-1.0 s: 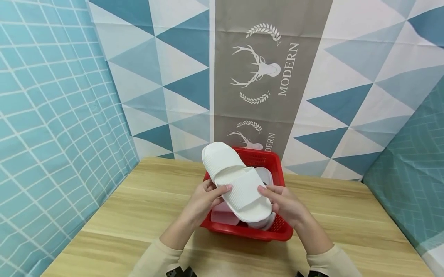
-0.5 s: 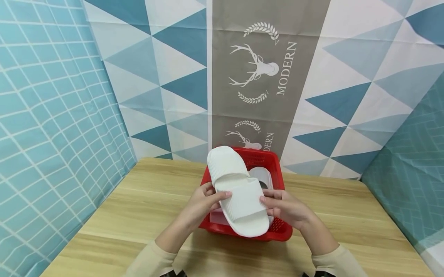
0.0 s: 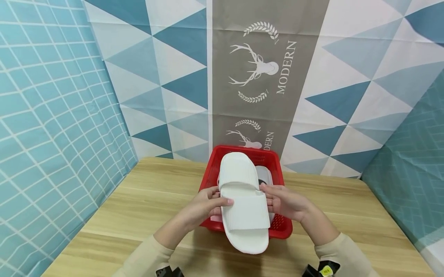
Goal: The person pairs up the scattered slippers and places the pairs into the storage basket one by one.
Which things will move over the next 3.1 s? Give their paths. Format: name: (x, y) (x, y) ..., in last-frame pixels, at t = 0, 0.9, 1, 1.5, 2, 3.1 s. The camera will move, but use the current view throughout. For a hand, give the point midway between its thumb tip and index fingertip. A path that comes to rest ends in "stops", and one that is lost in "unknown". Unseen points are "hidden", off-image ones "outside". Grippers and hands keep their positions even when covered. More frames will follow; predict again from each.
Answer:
stacked pair of white slippers: (243, 201) (244, 198) (247, 196) (259, 181) (249, 168) (226, 183)
left hand: (228, 197) (214, 190) (209, 187) (196, 187) stops
right hand: (254, 192) (250, 189) (255, 187) (267, 172) (257, 161) (231, 175)

